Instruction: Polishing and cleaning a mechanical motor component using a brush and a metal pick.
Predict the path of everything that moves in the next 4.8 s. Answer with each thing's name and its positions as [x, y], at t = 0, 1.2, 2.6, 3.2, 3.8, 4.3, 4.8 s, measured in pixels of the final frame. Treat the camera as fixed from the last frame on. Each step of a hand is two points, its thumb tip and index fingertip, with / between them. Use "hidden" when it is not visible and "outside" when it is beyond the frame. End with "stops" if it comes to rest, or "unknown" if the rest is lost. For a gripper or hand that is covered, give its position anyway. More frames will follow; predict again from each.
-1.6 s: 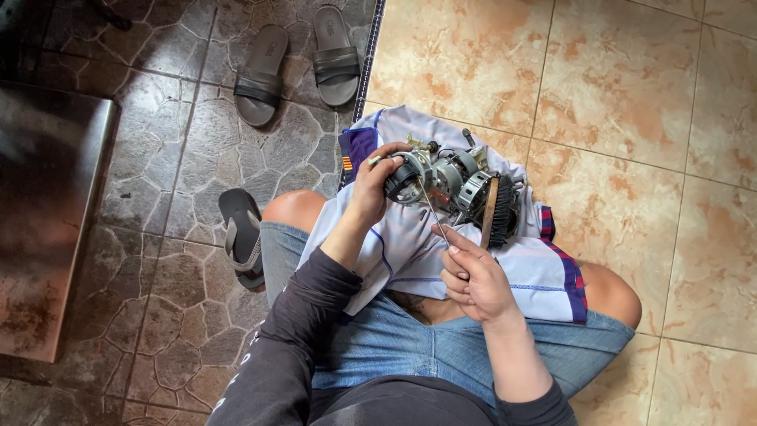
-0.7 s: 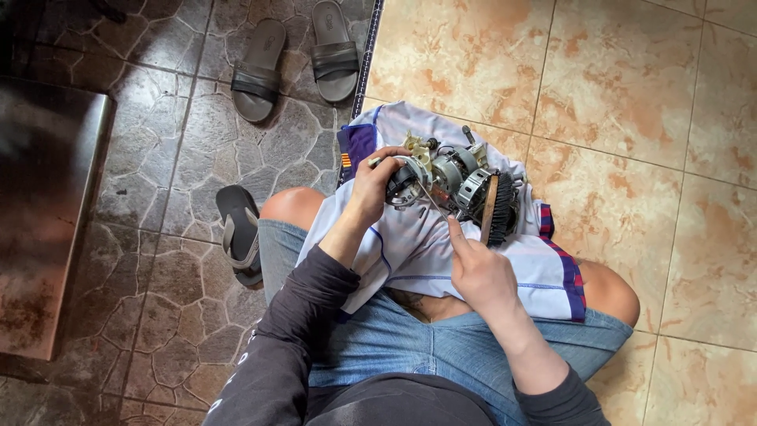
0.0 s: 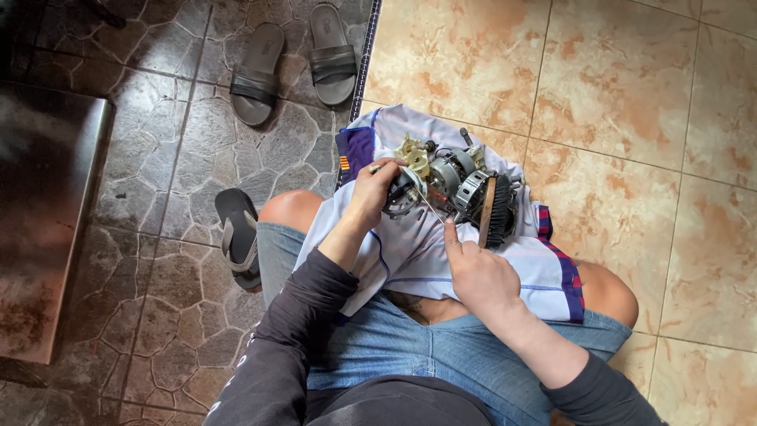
right hand: [463, 254]/[444, 217] [457, 255]/[442, 229] [477, 246]/[461, 224] [470, 241]/[453, 225] [468, 250]/[449, 227] [470, 248]/[452, 222] [461, 248]/[443, 220]

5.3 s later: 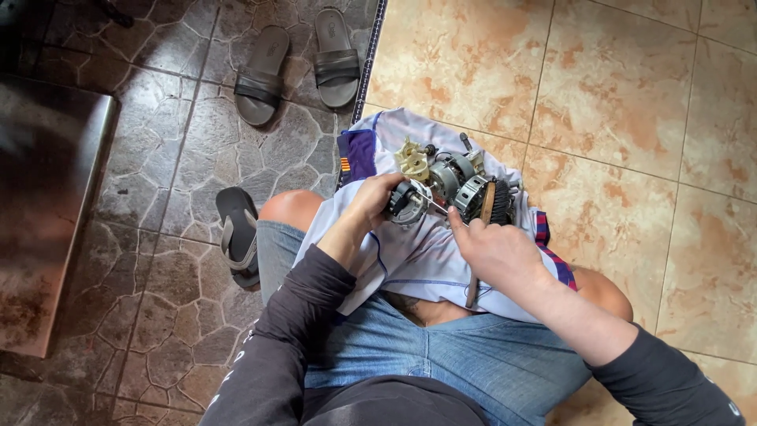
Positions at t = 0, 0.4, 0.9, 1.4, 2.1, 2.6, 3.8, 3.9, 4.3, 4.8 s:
round metal motor end bracket with black plastic gearbox: [407, 202] [406, 193] [409, 201] [417, 205] [419, 199] [404, 191] [408, 184] [408, 183] [410, 174] [406, 171]
thin metal pick with reddish handle: [442, 211] [458, 212] [483, 229] [460, 241] [465, 232] [475, 228] [457, 234] stops
left hand: [412, 176]/[410, 182] [405, 165]/[415, 156] [405, 177]/[431, 163] [420, 196]/[438, 164] [421, 181]/[421, 175] [383, 152]/[402, 148] [378, 145]/[405, 148] [379, 145]/[405, 148] [395, 149]/[394, 143] [400, 153]/[389, 140]
right hand: [478, 233]/[452, 204] [490, 250]/[471, 222] [490, 269]/[483, 229] [476, 264]/[463, 241] [481, 256]/[467, 236] [492, 266]/[484, 241] [481, 272]/[472, 246] [481, 272]/[472, 246] [477, 269]/[466, 245] [478, 267]/[467, 243]

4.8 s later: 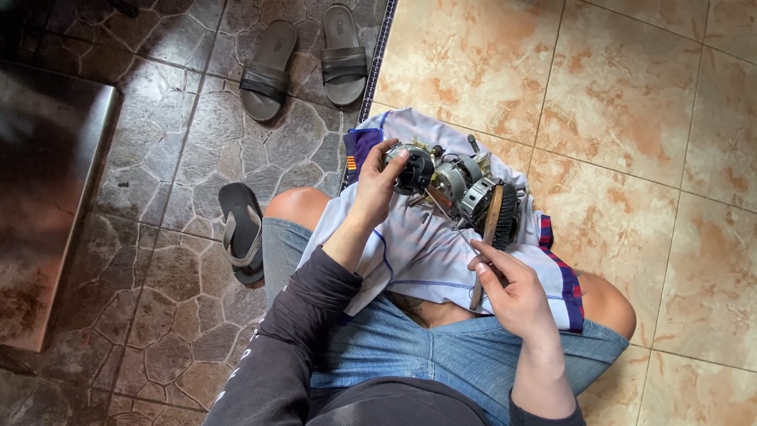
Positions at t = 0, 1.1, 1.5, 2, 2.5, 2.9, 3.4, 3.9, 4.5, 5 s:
round metal motor end bracket with black plastic gearbox: [410, 169] [428, 171] [422, 164] [424, 176] [406, 157] [418, 186] [418, 184] [417, 201] [446, 193] [412, 176]
thin metal pick with reddish handle: [458, 231] [454, 231] [459, 229] [463, 233] [469, 230] [470, 232] [467, 234] [474, 232] [489, 176] [477, 214]
left hand: [405, 151]/[395, 138] [439, 195]/[421, 152] [426, 176]/[417, 168] [432, 192]/[419, 169] [377, 137]/[410, 144] [398, 146]/[427, 166] [397, 146]/[422, 164] [397, 151]/[427, 170] [419, 176]/[442, 171] [412, 169]/[409, 150]
right hand: [482, 268]/[472, 244] [469, 253]/[457, 245] [466, 246]/[458, 245] [474, 250]/[463, 248] [487, 258]/[476, 252] [483, 259]/[472, 251] [483, 260]/[472, 253] [492, 264]/[479, 251] [463, 207]/[462, 216] [494, 256]/[487, 224]

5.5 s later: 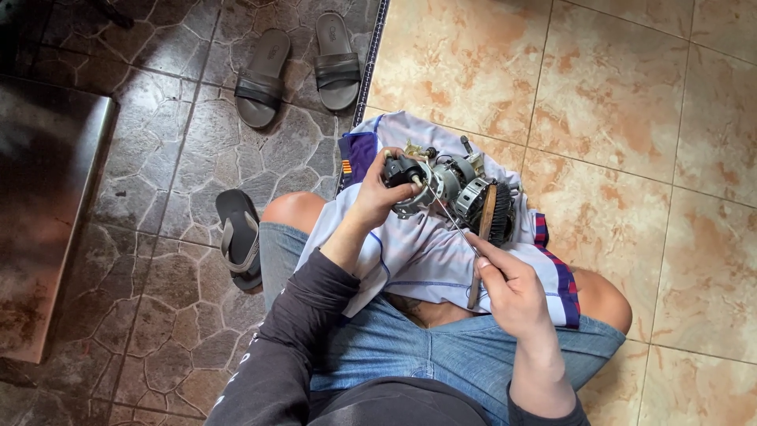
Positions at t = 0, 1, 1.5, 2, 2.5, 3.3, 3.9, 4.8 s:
thin metal pick with reddish handle: [457, 226] [459, 223] [459, 226] [458, 227] [456, 218] [453, 209] [464, 218] [450, 197]
left hand: [422, 190]/[405, 159] [426, 195]/[405, 163] [428, 195]/[407, 163] [426, 201]/[410, 169] [423, 197]/[405, 168] [419, 197]/[399, 173] [413, 190]/[397, 159] [413, 186]/[398, 164]
right hand: [481, 263]/[466, 239] [485, 263]/[467, 236] [484, 262]/[468, 236] [481, 257]/[464, 232] [479, 259]/[461, 230] [483, 245]/[462, 216] [491, 249]/[465, 218] [485, 237]/[463, 206]

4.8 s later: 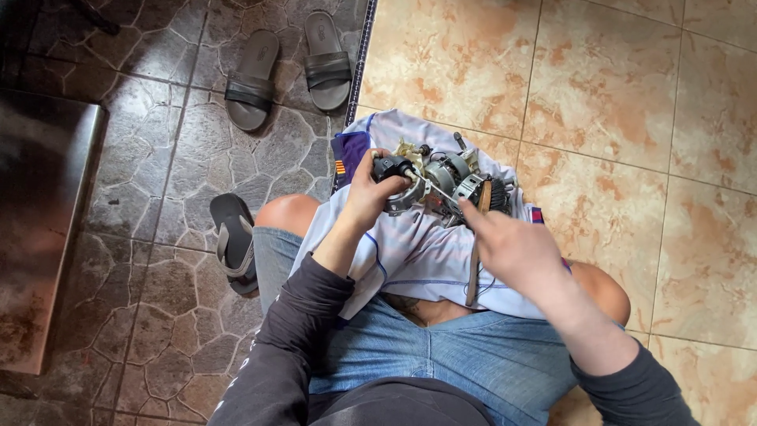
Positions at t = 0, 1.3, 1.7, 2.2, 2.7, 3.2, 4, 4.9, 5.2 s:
round metal motor end bracket with black plastic gearbox: [399, 179] [400, 167] [425, 186] [380, 157] [373, 157] [379, 159] [396, 165] [409, 169] [414, 175]
thin metal pick with reddish handle: [445, 195] [414, 229] [417, 236] stops
left hand: [411, 182]/[395, 160] [388, 149]/[410, 155] [403, 158]/[418, 148] [356, 138]/[368, 135] [347, 144]/[355, 142] [355, 142]/[363, 140] [374, 144]/[375, 139] [404, 181]/[397, 136] [412, 189]/[406, 144]
right hand: [485, 233]/[461, 202] [428, 249]/[421, 233] [448, 208]/[438, 210] [484, 205]/[479, 194] [441, 213]/[447, 218] [423, 249]/[424, 232] [443, 228]/[440, 232] [439, 232]/[446, 225] [427, 240]/[424, 242]

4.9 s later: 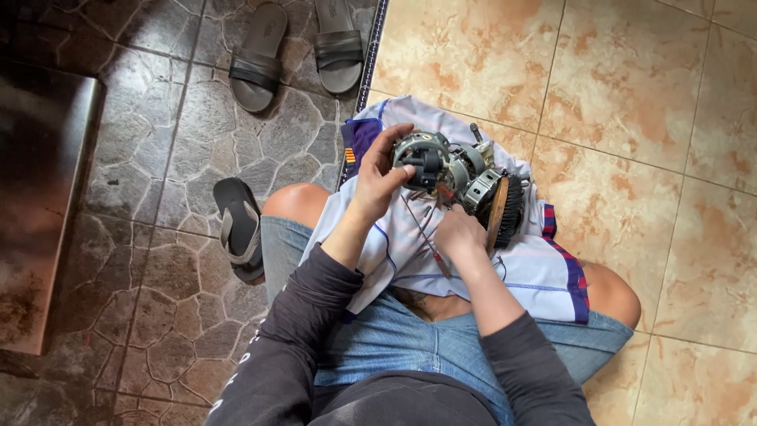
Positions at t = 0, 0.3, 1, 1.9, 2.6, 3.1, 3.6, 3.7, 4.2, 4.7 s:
round metal motor end bracket with black plastic gearbox: [421, 160] [426, 166] [436, 180] [428, 173] [432, 168] [433, 170] [435, 171] [433, 172] [421, 162] [412, 152]
left hand: [415, 173]/[409, 125] [422, 181]/[418, 133] [411, 163]/[430, 146] [417, 158]/[417, 144] [435, 172]/[425, 162] [442, 181]/[429, 167] [449, 189]/[432, 166] [451, 192]/[432, 166] [427, 164]/[417, 152] [419, 156]/[406, 144]
right hand: [446, 223]/[453, 215] [434, 231]/[431, 233] [420, 203]/[429, 226] [432, 216]/[429, 208] [450, 205]/[466, 200] [454, 197]/[454, 192] [446, 198]/[456, 189] [445, 200]/[454, 191] [460, 195]/[458, 189] [471, 221]/[462, 219]

